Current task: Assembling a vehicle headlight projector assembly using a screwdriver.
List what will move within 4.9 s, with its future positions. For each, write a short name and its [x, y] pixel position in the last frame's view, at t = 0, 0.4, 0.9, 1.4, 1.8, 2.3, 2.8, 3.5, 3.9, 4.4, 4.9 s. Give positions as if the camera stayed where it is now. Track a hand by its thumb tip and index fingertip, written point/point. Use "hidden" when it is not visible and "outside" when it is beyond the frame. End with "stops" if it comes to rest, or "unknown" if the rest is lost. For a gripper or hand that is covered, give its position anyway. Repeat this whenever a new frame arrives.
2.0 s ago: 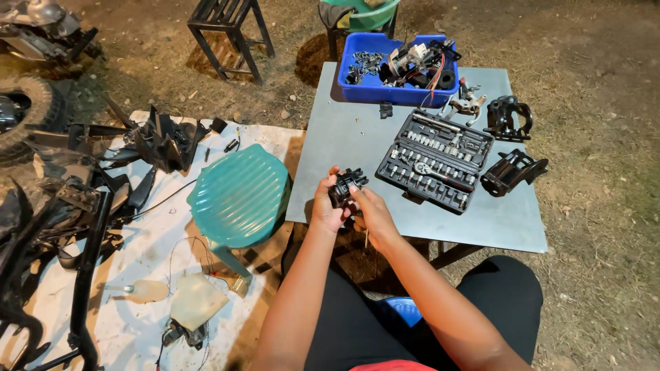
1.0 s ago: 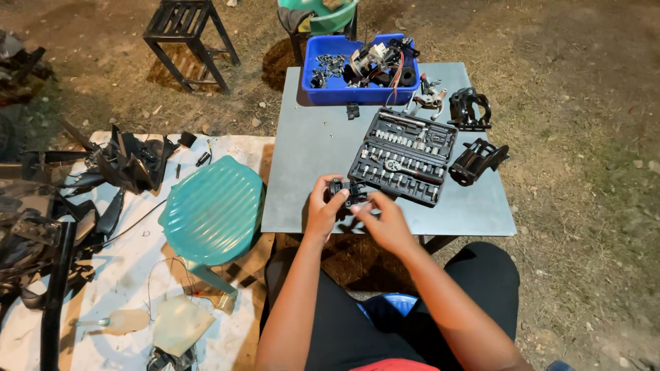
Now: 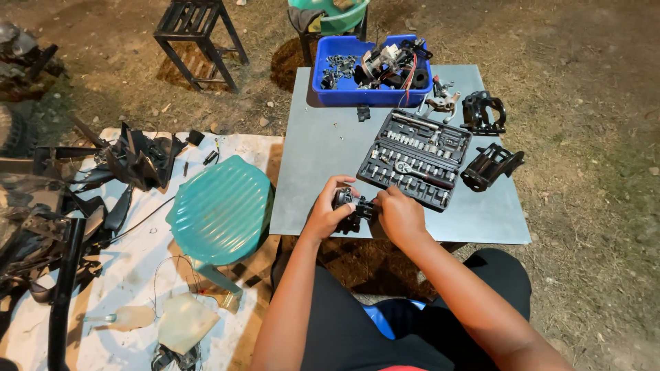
black plastic projector part: [354, 210] [355, 211] [354, 214] [357, 215] [369, 217] [452, 220] [475, 230] [420, 225] [398, 232] [397, 235] [382, 236]
thin metal T-bar driver: hidden hidden [369, 199] hidden hidden hidden hidden [452, 209] hidden hidden hidden
left hand: [352, 208]/[351, 179] [354, 211]/[355, 186] [356, 214]/[358, 195] [361, 217]/[358, 200] [369, 218]/[365, 207] [456, 224]/[452, 205] [479, 237]/[474, 215] [427, 241]/[423, 212] [408, 246]/[404, 217] [404, 248]/[398, 220] [382, 237]/[384, 225]
right hand: [383, 209]/[380, 204] [376, 199]/[377, 194] [375, 199]/[373, 194] [372, 201]/[367, 195] [379, 207]/[376, 200] [476, 215]/[474, 205] [503, 224]/[500, 218] [434, 225]/[433, 217] [415, 229]/[413, 224] [411, 230]/[411, 225] [392, 224]/[391, 221]

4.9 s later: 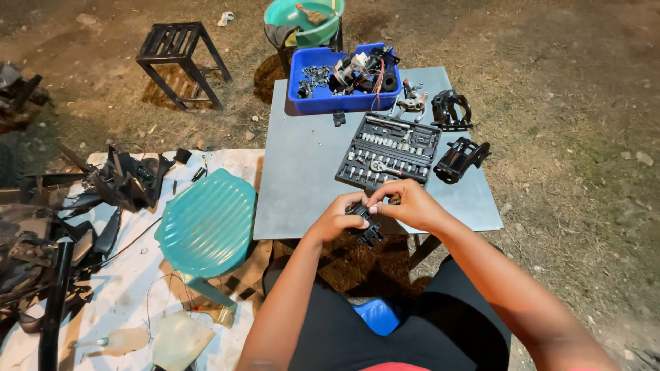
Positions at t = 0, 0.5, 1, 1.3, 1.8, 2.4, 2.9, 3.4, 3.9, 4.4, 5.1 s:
black plastic projector part: [364, 224] [358, 218] [347, 206] [346, 208] [347, 210] [349, 211] [348, 210] [348, 208] [339, 194] [330, 190] [329, 194]
thin metal T-bar driver: hidden [373, 196] [395, 190] [418, 181] hidden hidden hidden hidden hidden hidden hidden
ratchet wrench with red and black handle: [396, 172] [396, 172] [396, 172] [396, 172] [396, 172] [396, 172] [396, 172] [384, 165] [388, 175] [391, 164] [384, 174]
left hand: [363, 223]/[366, 213] [357, 216]/[362, 207] [339, 203]/[355, 198] [340, 203]/[350, 196] [341, 206]/[349, 198] [342, 207]/[350, 198] [342, 206]/[347, 196] [342, 204]/[348, 195] [337, 191]/[335, 183] [330, 187]/[326, 178] [327, 191]/[326, 180]
right hand: [372, 211]/[371, 208] [367, 204]/[364, 202] [391, 173]/[378, 165] [412, 158]/[408, 159] [414, 162]/[416, 164] [393, 171]/[396, 168] [375, 180]/[376, 168] [387, 165]/[386, 153] [383, 163]/[389, 149] [397, 161]/[398, 154] [381, 184]/[372, 177]

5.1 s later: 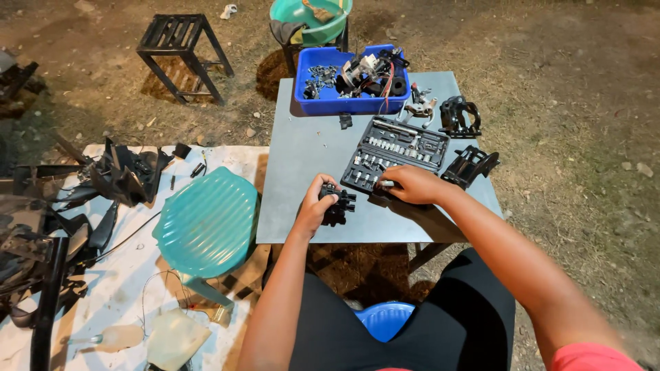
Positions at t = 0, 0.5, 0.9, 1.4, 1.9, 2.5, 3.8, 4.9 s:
black plastic projector part: [336, 201] [338, 201] [338, 203] [339, 207] [344, 211] [345, 210] [347, 209] [349, 203]
ratchet wrench with red and black handle: [394, 184] [368, 170] [365, 169] [368, 170] [370, 177] [368, 180] [370, 181] [363, 180]
left hand: [335, 198]/[333, 187] [337, 192]/[337, 180] [336, 194]/[343, 185] [338, 196]/[349, 185] [345, 202]/[353, 188] [345, 203]/[355, 190] [348, 201]/[355, 190] [351, 195]/[348, 185]
right hand: [389, 192]/[380, 185] [354, 180]/[354, 177] [350, 179]/[349, 177] [368, 159]/[358, 162] [364, 166]/[361, 178] [360, 169]/[362, 180] [362, 171]/[360, 178] [351, 185]/[347, 176]

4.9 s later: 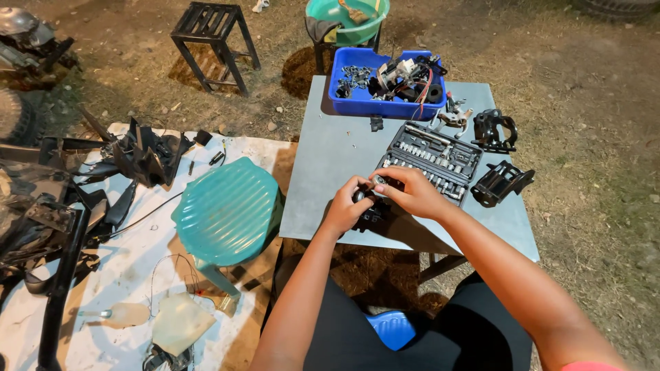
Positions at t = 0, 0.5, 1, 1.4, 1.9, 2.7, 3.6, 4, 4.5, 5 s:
black plastic projector part: [370, 206] [371, 206] [371, 209] [352, 203] [365, 207] [381, 194] [357, 215] [352, 210] stops
ratchet wrench with red and black handle: [389, 184] [387, 187] [399, 177] [402, 197] [403, 202] [389, 235] [393, 221] [389, 195] [382, 197] [381, 195]
left hand: [373, 198]/[371, 188] [374, 199]/[370, 192] [373, 199]/[370, 195] [351, 191]/[358, 187] [357, 190]/[370, 194] [381, 178]/[390, 189] [358, 209]/[349, 196] [364, 213]/[352, 198] stops
right hand: [377, 189]/[373, 179] [376, 195]/[372, 180] [388, 178]/[385, 170] [385, 206]/[388, 196] [385, 204]/[385, 205] [388, 205]/[386, 208] [390, 226]/[392, 219] [368, 205]/[369, 201] [367, 206]/[364, 203] [363, 203]/[362, 203]

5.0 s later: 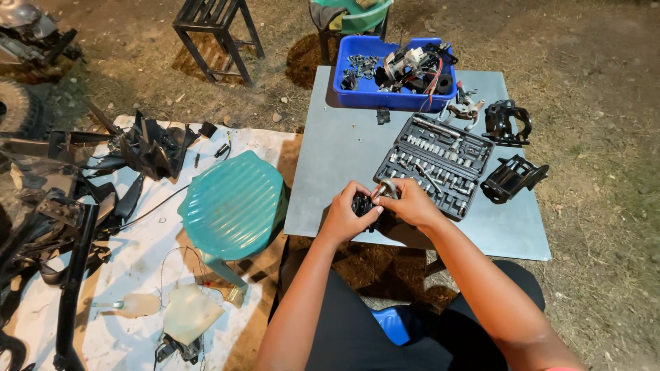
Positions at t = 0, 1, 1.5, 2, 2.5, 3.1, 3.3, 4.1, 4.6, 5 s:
ratchet wrench with red and black handle: [393, 192] [391, 188] [394, 191] [394, 191] [402, 194] [392, 205] [392, 205] [386, 206] [385, 205] [386, 219]
left hand: [378, 209]/[367, 194] [358, 191]/[360, 187] [362, 194]/[365, 192] [364, 192]/[363, 191] [366, 192]/[364, 192] [365, 192]/[364, 192] [364, 191]/[363, 192] [360, 195]/[368, 194] [371, 209]/[371, 195] [371, 210]/[372, 192]
right hand: [375, 200]/[374, 200] [369, 196]/[376, 196] [370, 196]/[376, 193] [370, 197]/[374, 192] [397, 179]/[382, 178] [384, 209]/[379, 192] [382, 210]/[379, 192] [378, 208]/[376, 191] [376, 205]/[379, 189] [378, 199]/[376, 191]

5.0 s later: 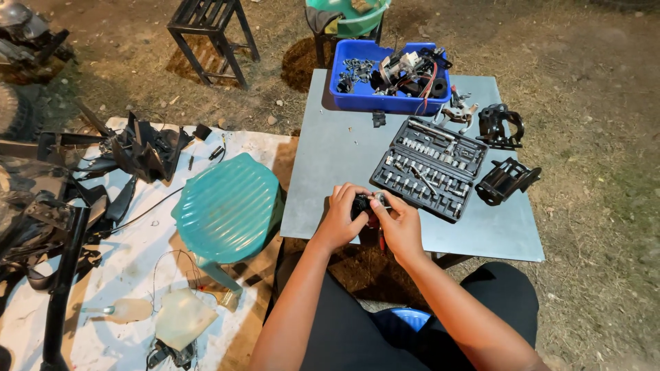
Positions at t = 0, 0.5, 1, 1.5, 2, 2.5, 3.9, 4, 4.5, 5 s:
ratchet wrench with red and black handle: [382, 223] [378, 213] [379, 207] [378, 208] [378, 208] [384, 205] [370, 232] [370, 232] [379, 222] [371, 203]
left hand: [366, 214]/[367, 196] [364, 211]/[363, 194] [366, 211]/[361, 194] [362, 213]/[360, 193] [363, 213]/[359, 194] [365, 210]/[361, 193] [362, 206]/[362, 195] [361, 204]/[362, 197] [361, 199]/[362, 195] [358, 199]/[359, 194]
right hand: [373, 203]/[371, 195] [365, 206]/[370, 192] [369, 210]/[369, 192] [378, 210]/[365, 188] [382, 205]/[370, 184] [370, 210]/[369, 187] [373, 199]/[368, 206] [371, 200]/[368, 208] [367, 206]/[370, 196] [373, 212]/[370, 194]

